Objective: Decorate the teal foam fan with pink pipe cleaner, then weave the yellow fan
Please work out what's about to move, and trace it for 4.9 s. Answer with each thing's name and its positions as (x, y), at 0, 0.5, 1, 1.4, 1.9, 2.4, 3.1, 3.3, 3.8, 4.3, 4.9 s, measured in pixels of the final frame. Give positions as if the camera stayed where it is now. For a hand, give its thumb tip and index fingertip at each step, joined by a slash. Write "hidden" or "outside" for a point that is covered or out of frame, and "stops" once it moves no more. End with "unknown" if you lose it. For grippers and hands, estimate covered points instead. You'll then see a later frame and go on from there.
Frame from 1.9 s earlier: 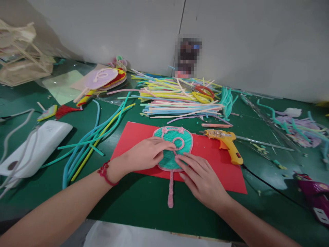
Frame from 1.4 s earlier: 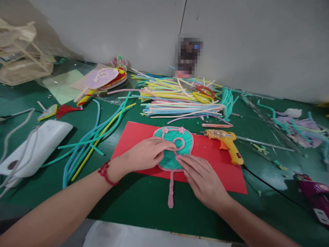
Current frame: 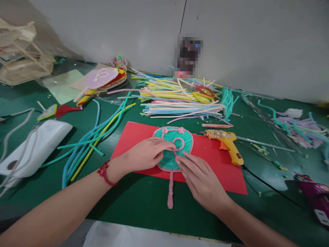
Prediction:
right hand: (185, 173)/(175, 162) (185, 173)/(175, 162) (188, 171)/(177, 159) (188, 175)/(175, 168) (185, 178)/(172, 168) (185, 178)/(171, 169) (176, 177)/(172, 163) (177, 177)/(174, 162) (177, 178)/(173, 162) (176, 177)/(171, 161) (176, 178)/(174, 163)

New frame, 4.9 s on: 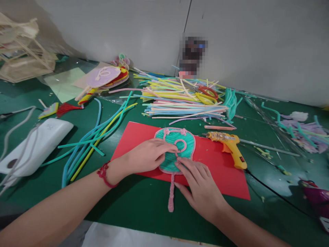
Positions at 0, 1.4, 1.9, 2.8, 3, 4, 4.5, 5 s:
right hand: (178, 180)/(175, 165) (179, 182)/(171, 167) (178, 181)/(169, 168) (186, 172)/(180, 161) (188, 171)/(181, 161) (177, 185)/(171, 169) (176, 189)/(171, 168) (181, 182)/(178, 161)

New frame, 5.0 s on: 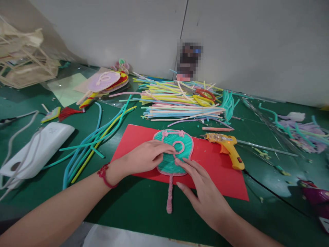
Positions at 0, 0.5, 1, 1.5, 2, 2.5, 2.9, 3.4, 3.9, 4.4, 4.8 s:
yellow hot glue gun: (227, 143) (227, 143) (227, 143) (227, 143) (227, 143) (227, 143) (227, 143) (227, 143) (227, 143) (230, 141) (223, 126)
left hand: (162, 154)/(176, 153) (162, 154)/(176, 154) (162, 154)/(176, 154) (162, 153)/(176, 154) (161, 154)/(176, 153) (162, 154)/(176, 153) (162, 153)/(176, 152) (162, 153)/(176, 152) (167, 154)/(179, 149) (176, 149)/(182, 145) (175, 149)/(179, 142)
right hand: (180, 183)/(177, 162) (175, 186)/(174, 167) (174, 185)/(172, 169) (175, 183)/(173, 168) (177, 182)/(173, 167) (175, 183)/(173, 167) (173, 189)/(170, 169) (179, 187)/(170, 169) (227, 146)/(234, 151) (233, 145)/(233, 149) (223, 134)/(227, 130)

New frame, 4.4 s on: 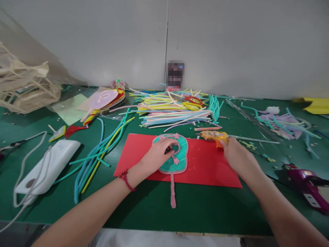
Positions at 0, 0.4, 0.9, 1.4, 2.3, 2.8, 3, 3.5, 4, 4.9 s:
yellow hot glue gun: (220, 138) (210, 125) (203, 133) (199, 134) (200, 134) (201, 135) (201, 135) (203, 135) stops
right hand: (222, 141)/(224, 145) (210, 132)/(214, 128) (197, 144)/(207, 134) (198, 144)/(201, 135) (199, 144)/(200, 135) (201, 143)/(202, 136) (202, 144)/(203, 136) (203, 145)/(204, 136) (206, 145)/(206, 139) (207, 146)/(207, 140)

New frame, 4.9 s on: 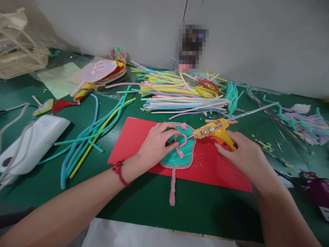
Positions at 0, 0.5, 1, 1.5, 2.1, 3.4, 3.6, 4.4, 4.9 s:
left hand: (178, 142)/(181, 136) (178, 142)/(181, 136) (177, 142)/(181, 136) (180, 141)/(180, 137) (181, 155)/(182, 137) (178, 154)/(178, 139) stops
right hand: (218, 142)/(219, 135) (218, 141)/(225, 137) (191, 148)/(186, 139) stops

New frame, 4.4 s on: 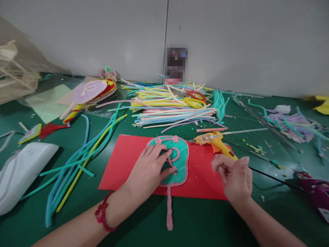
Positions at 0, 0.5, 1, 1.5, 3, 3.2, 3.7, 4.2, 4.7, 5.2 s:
yellow hot glue gun: (215, 141) (215, 141) (215, 141) (215, 141) (219, 129) (227, 126) (223, 137) stops
right hand: (242, 157)/(214, 173) (221, 141)/(206, 151) (181, 173)/(178, 162) (177, 174)/(176, 157) (227, 132)/(226, 135) (233, 133)/(231, 135) (195, 151)/(189, 147) (188, 154)/(177, 150) (186, 158)/(180, 151) (190, 158)/(182, 158)

